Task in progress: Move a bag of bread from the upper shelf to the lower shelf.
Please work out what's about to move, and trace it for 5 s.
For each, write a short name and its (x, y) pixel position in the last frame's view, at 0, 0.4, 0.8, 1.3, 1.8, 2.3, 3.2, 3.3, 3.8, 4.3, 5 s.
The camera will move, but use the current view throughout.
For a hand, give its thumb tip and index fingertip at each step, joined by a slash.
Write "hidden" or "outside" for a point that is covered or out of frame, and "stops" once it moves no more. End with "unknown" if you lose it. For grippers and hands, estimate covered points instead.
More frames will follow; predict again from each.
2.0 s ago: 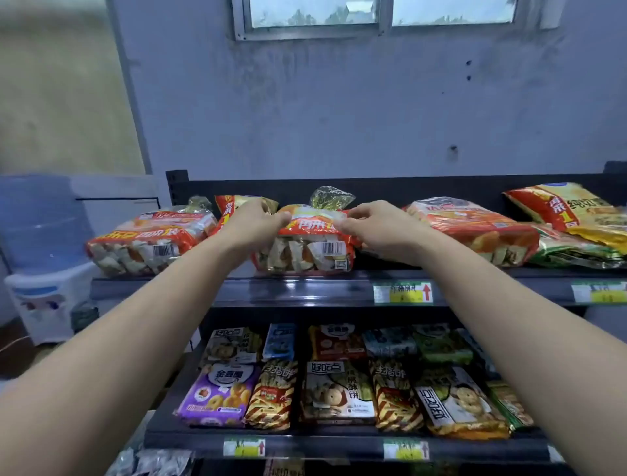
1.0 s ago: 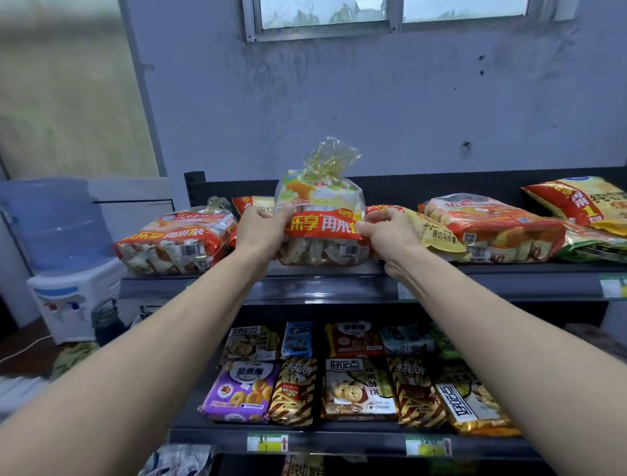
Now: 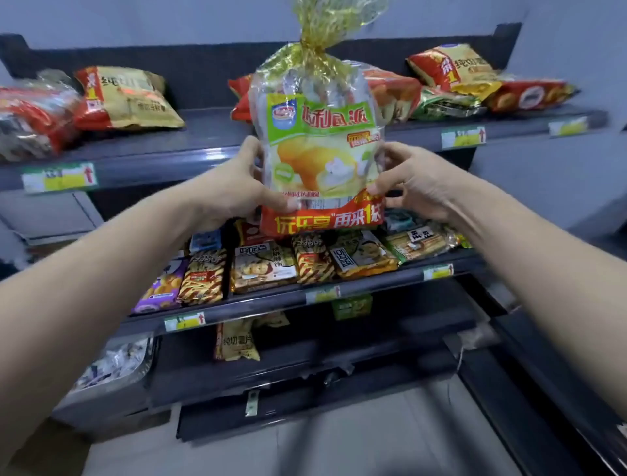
green-label bread bag: (319, 147) (359, 211) (351, 216) (335, 214) (335, 211) (309, 219) (308, 217) (307, 215) (315, 192) (325, 193) (330, 197)
left hand: (300, 205)/(282, 164) (336, 261)/(332, 212) (327, 259)/(326, 217) (308, 245)/(308, 211) (324, 241)/(310, 211) (299, 248)/(285, 222) (295, 237)/(286, 219) (296, 238)/(285, 219) (303, 208)/(290, 196) (313, 206)/(302, 198) (316, 224)/(307, 218)
right hand: (368, 194)/(354, 155) (405, 246)/(395, 210) (388, 247)/(379, 213) (359, 241)/(361, 212) (359, 230)/(356, 202) (338, 232)/(330, 206) (332, 229)/(329, 204) (332, 228)/(329, 205) (334, 197)/(332, 183) (340, 197)/(341, 185) (337, 212)/(346, 196)

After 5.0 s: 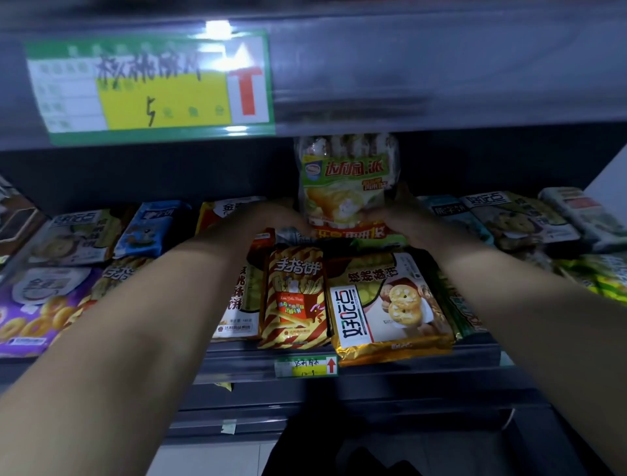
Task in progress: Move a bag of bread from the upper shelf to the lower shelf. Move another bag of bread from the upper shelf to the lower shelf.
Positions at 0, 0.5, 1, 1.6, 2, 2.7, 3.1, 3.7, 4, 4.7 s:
green-label bread bag: (348, 186) (348, 184) (326, 179) (296, 193) (299, 194) (271, 194) stops
light blue snack packet: (292, 236) (292, 236) (253, 212) (207, 212) stops
left hand: (317, 232)/(307, 215) (301, 236)/(288, 223) (238, 176)/(240, 180) (266, 206)/(262, 200) (273, 210)/(266, 187) (269, 267)/(271, 244) (150, 276)/(172, 211) unknown
right hand: (355, 218)/(378, 186) (357, 211)/(381, 184) (335, 207)/(356, 186) (321, 203)/(337, 199) (326, 203)/(334, 208) (312, 275)/(323, 248) (221, 273)/(232, 205) unknown

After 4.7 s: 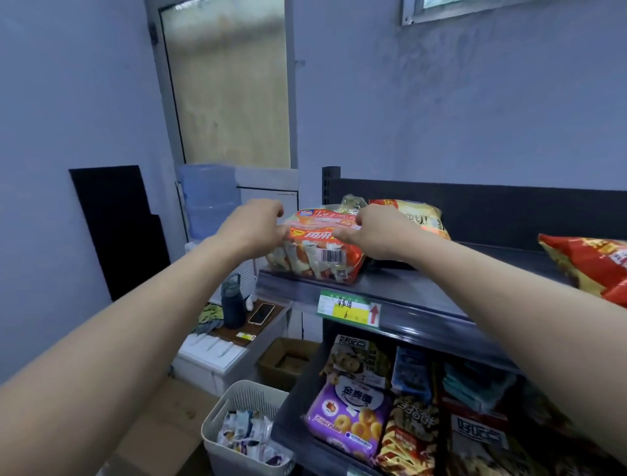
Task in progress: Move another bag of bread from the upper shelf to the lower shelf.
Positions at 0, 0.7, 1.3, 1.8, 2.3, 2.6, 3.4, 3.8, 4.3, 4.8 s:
pink-and-red-label bread bag: (318, 243) (309, 234) (332, 222) outside outside outside (599, 406) (589, 409) stops
left hand: (288, 223)/(278, 210) (287, 224)/(278, 228) (308, 271)/(295, 245) outside outside outside (579, 413)/(552, 393) (572, 414)/(550, 400) (580, 425)/(542, 404) (586, 427)/(546, 412)
right hand: (334, 227)/(362, 246) (301, 229)/(324, 231) (341, 277)/(371, 248) outside outside outside outside outside outside outside

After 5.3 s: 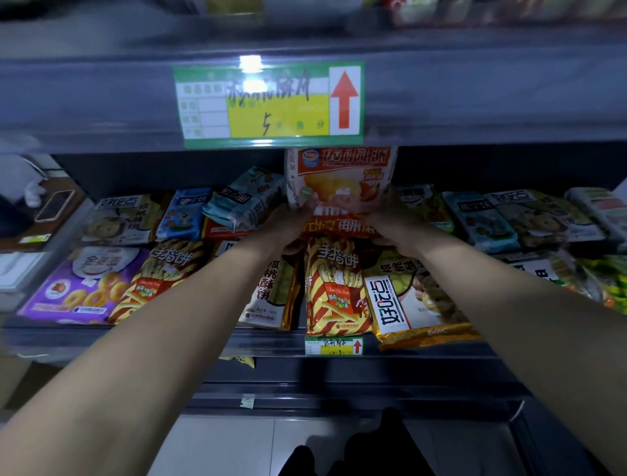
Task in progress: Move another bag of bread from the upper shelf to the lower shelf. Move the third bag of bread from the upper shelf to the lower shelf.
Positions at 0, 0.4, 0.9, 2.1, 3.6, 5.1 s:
pink-and-red-label bread bag: (339, 186) (338, 189) (341, 192) (331, 197) (325, 207) (334, 223)
red-and-gold striped biscuit stick pack: (336, 287) (336, 287) (336, 287) (325, 296) (240, 274) (240, 274)
left hand: (314, 194)/(310, 206) (320, 212)/(300, 212) (317, 226)/(301, 220) (305, 245)/(296, 239) (281, 222)/(276, 218) unknown
right hand: (340, 203)/(365, 184) (348, 225)/(363, 194) (347, 206)/(365, 194) (364, 207)/(376, 202) (324, 232)/(335, 228) unknown

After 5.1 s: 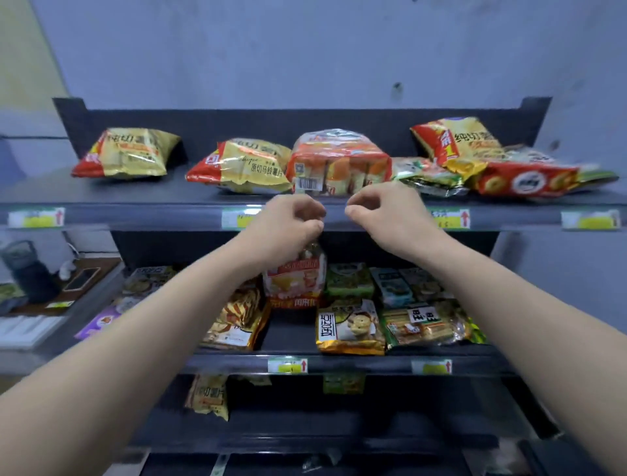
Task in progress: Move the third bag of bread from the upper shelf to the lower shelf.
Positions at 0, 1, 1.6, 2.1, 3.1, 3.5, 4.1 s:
orange bread bag: (339, 163) (340, 161) (346, 105) (338, 214) (291, 274) (294, 280) (290, 288)
left hand: (322, 219)/(330, 210) (320, 143)/(306, 156) (321, 119)/(301, 112) (310, 252)/(283, 224) (270, 277)/(261, 279) (277, 292)/(271, 285) (272, 299)/(260, 299)
right hand: (345, 203)/(342, 207) (358, 144)/(370, 156) (377, 133)/(386, 120) (388, 259)/(394, 231) (310, 295)/(312, 284) (314, 294)/(320, 282) (312, 301)/(314, 297)

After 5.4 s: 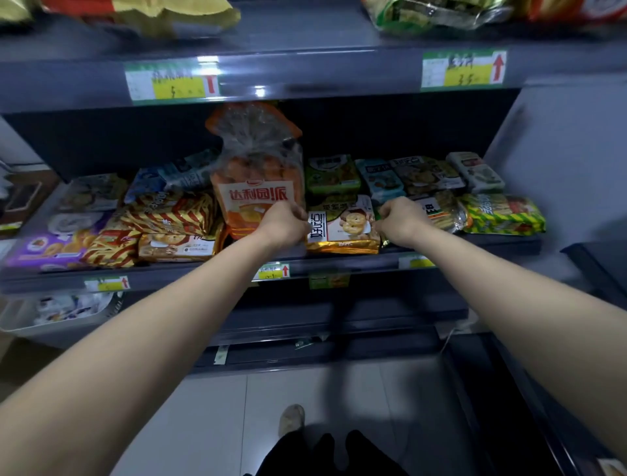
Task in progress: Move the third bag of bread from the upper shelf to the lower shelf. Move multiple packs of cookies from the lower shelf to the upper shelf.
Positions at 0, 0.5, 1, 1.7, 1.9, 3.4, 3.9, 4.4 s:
gold-edged cookie packs: (342, 226) (343, 225) (342, 222) (349, 213) (351, 217) outside outside outside
left hand: (309, 225)/(310, 225) (311, 234)/(305, 235) (317, 233)/(314, 230) (334, 221)/(318, 202) (328, 222)/(319, 198) outside outside outside
right hand: (379, 220)/(382, 217) (371, 227)/(374, 231) (373, 225)/(365, 223) (379, 236)/(371, 227) (378, 234)/(376, 219) outside outside outside

